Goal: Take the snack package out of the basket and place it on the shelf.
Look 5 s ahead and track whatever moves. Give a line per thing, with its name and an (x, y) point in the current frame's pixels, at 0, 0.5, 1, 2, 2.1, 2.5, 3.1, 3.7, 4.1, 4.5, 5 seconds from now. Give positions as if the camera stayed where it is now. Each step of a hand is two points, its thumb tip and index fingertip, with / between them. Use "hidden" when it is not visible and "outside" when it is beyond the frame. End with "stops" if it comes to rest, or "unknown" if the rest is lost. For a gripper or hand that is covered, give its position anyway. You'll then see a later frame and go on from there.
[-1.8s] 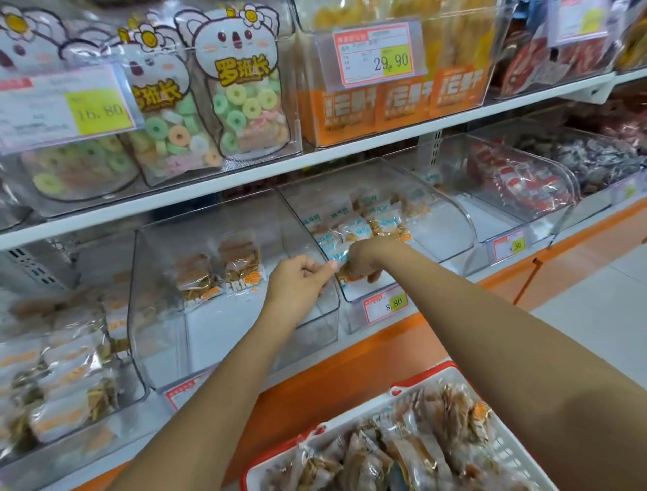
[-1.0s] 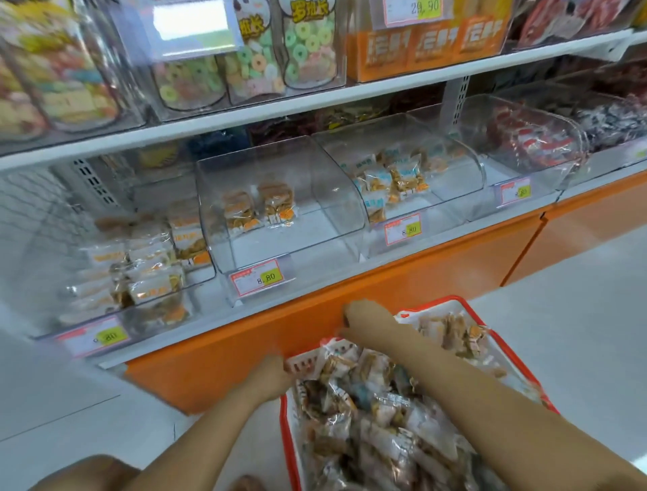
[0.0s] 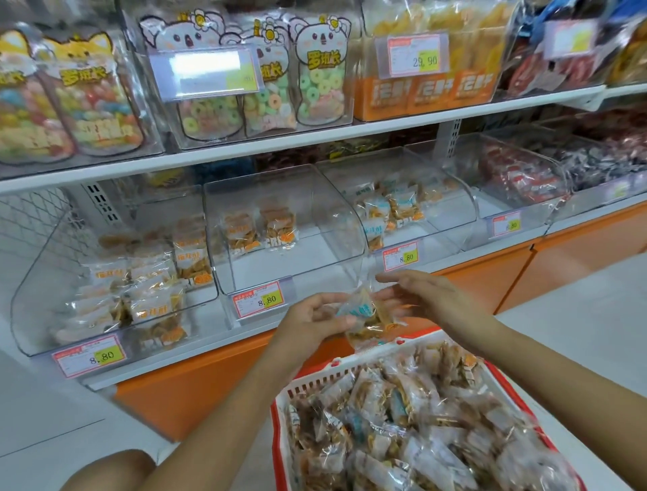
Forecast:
snack packet with teal lettering: (368, 317) (407, 286) (415, 184) (397, 228) (400, 229) (400, 229) (400, 229) (400, 229) (400, 229) hidden hidden
snack packet with teal lettering: hidden hidden hidden hidden hidden hidden hidden (393, 309) (445, 189) (418, 199) (414, 214)
left hand: (358, 320)/(351, 299) (414, 291)/(398, 263) (421, 197)/(412, 178) (356, 205)/(357, 205) (357, 204)/(360, 206) (395, 262)/(376, 279) (358, 397)/(362, 395) (392, 320)/(388, 315) (382, 220)/(384, 217) (392, 229)/(399, 234) (401, 243)/(397, 246)
right hand: (396, 285)/(375, 283) (421, 258)/(406, 262) (418, 190)/(419, 193) (399, 221)/(407, 225) (407, 215)/(407, 215) (410, 286)/(431, 294) (405, 398)/(413, 392) (394, 313)/(382, 310) (448, 192)/(446, 191) (433, 203)/(437, 194) (429, 200)/(427, 182)

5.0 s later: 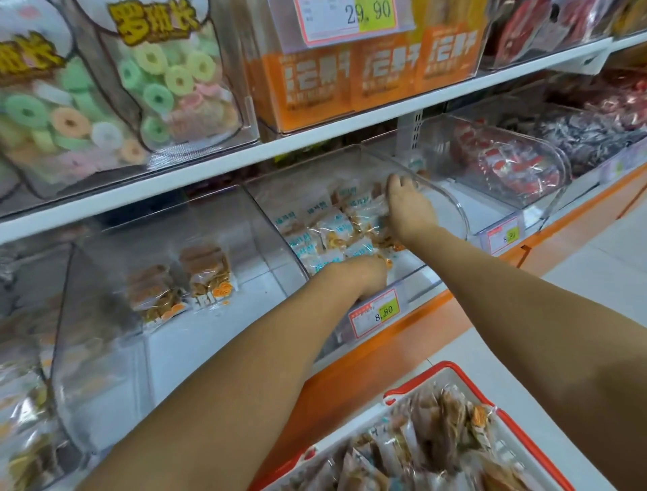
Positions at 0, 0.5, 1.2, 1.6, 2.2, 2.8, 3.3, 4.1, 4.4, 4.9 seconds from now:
snack packet with orange lettering: hidden hidden hidden (432, 391) (337, 413) (137, 439) (158, 309) (152, 315) stops
left hand: (373, 280)/(368, 281) (372, 281)/(360, 282) (369, 481)/(373, 478) (377, 449)/(385, 458) (319, 407)/(326, 388) (104, 369)/(117, 369) (66, 373)/(70, 367) (201, 472)/outside outside outside
right hand: (401, 212)/(395, 188) (408, 235)/(430, 245) (461, 428)/(441, 407) (444, 400)/(450, 388) (412, 397)/(387, 360) (118, 481)/(168, 442) (166, 317)/(169, 311) (233, 411)/(257, 413) outside outside

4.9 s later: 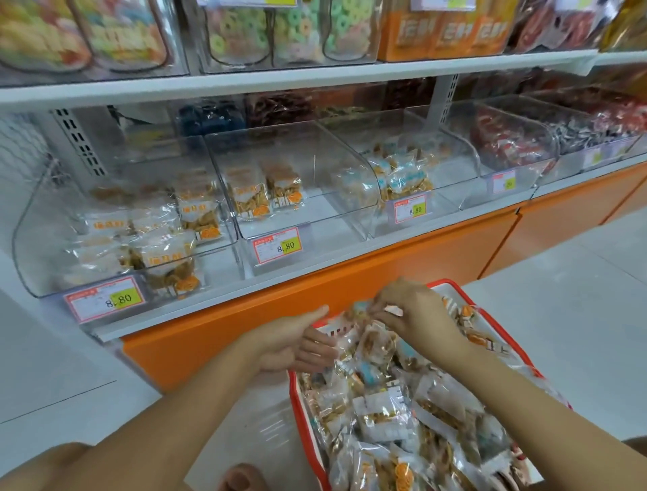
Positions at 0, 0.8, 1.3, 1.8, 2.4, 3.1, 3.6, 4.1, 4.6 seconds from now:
pair of teal-lettered snack packets: (361, 316) (276, 223) (424, 112) (395, 189) (399, 182) stops
snack packet with teal lettering: hidden hidden hidden hidden hidden (373, 337) (326, 271) (268, 246) (209, 273)
left hand: (334, 311)/(339, 348) (269, 230)/(259, 214) (318, 204)/(326, 203) (336, 210)/(341, 214) (360, 296)/(349, 308) (328, 361)/(322, 359) (339, 278)/(340, 270) (234, 233)/(238, 224) (156, 229)/(174, 240)
right hand: (370, 311)/(373, 312) (279, 245)/(278, 237) (440, 123)/(437, 118) (386, 198)/(391, 196) (397, 271)/(413, 279) (373, 326)/(389, 330) (351, 243)/(345, 243) (277, 215)/(276, 241) (233, 262)/(252, 270)

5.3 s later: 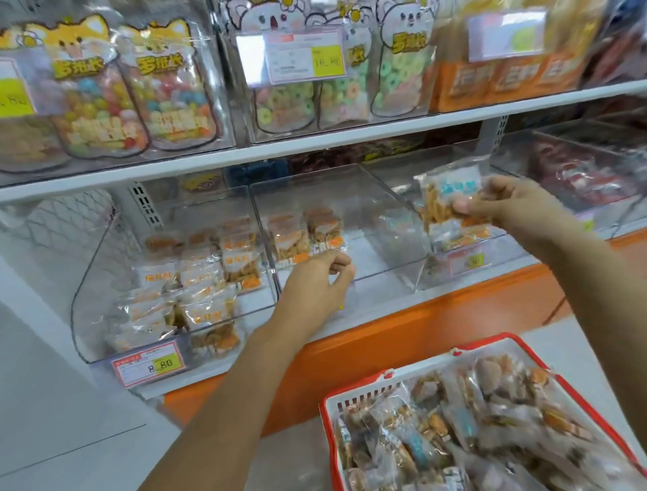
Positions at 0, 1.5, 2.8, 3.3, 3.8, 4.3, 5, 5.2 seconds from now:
snack packet with teal lettering: (455, 205) (458, 229) hidden hidden hidden hidden hidden hidden
snack packet with teal lettering: hidden (437, 398) (561, 159) (488, 216) (485, 220) (483, 212) (459, 225) (459, 224)
left hand: (351, 262)/(352, 262) (362, 447)/(362, 457) (501, 232)/(491, 223) (494, 237)/(488, 245) (496, 234)/(486, 257) (489, 232)/(473, 246) (455, 242)/(448, 252) (462, 238)/(455, 250)
right hand: (450, 211)/(456, 200) (481, 443)/(436, 404) (536, 192)/(547, 169) (488, 221)/(487, 205) (488, 202)/(475, 192) (489, 215)/(450, 199) (458, 241)/(448, 206) (459, 245)/(442, 207)

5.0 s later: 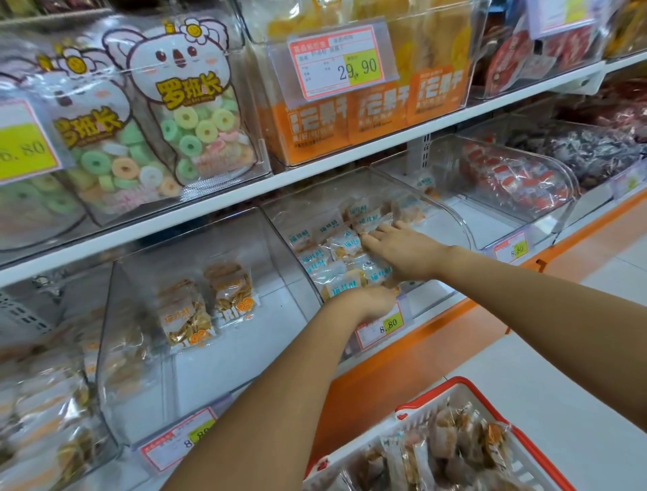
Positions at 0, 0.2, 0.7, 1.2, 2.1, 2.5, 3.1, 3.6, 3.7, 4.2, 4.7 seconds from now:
snack packet with teal lettering: (376, 269) (376, 268) (407, 257) (404, 252) (404, 252) (404, 252) (404, 252) hidden hidden hidden hidden
snack packet with orange lettering: hidden hidden hidden hidden hidden (408, 488) (247, 487) outside outside (188, 332) (177, 335)
left hand: (372, 294)/(372, 300) (379, 289)/(378, 299) (399, 280)/(392, 286) (399, 285)/(384, 289) outside outside/(356, 443) (237, 455)/(210, 484) (132, 464)/(119, 465) (107, 429)/(108, 427) (85, 399)/(105, 369) (92, 430)/(93, 383)
right hand: (381, 286)/(365, 245) (383, 291)/(359, 246) (414, 249)/(400, 237) (420, 241)/(399, 217) outside/(440, 469) outside/(410, 489) (262, 477)/(239, 469) outside/(162, 478) outside/(146, 484) (197, 344)/(201, 328) (187, 332)/(211, 324)

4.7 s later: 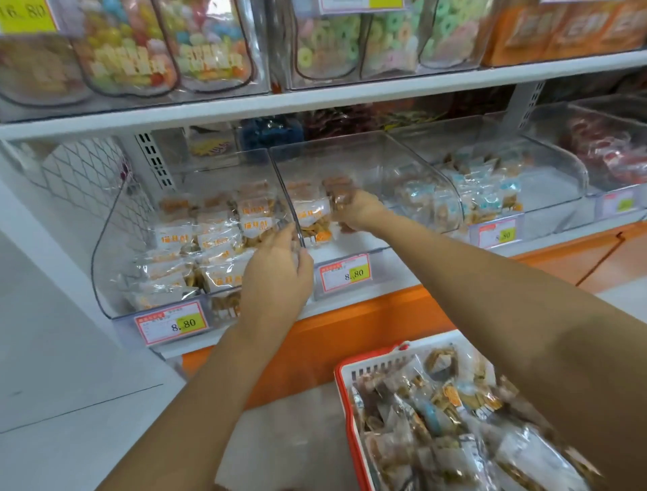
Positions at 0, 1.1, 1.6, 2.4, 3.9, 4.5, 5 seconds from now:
snack packet with orange lettering: hidden (417, 346) (353, 275) (352, 246) (267, 235) (259, 234) (250, 233)
left hand: (299, 245)/(292, 218) (438, 349)/(433, 364) (352, 275)/(349, 262) (321, 255)/(319, 254) (255, 253)/(261, 272) (248, 261)/(251, 277) (268, 254)/(265, 276)
right hand: (325, 217)/(339, 218) (429, 362)/(439, 350) (412, 276)/(418, 256) (361, 268)/(356, 252) (256, 224)/(256, 221) (273, 259)/(278, 261) (253, 220)/(276, 227)

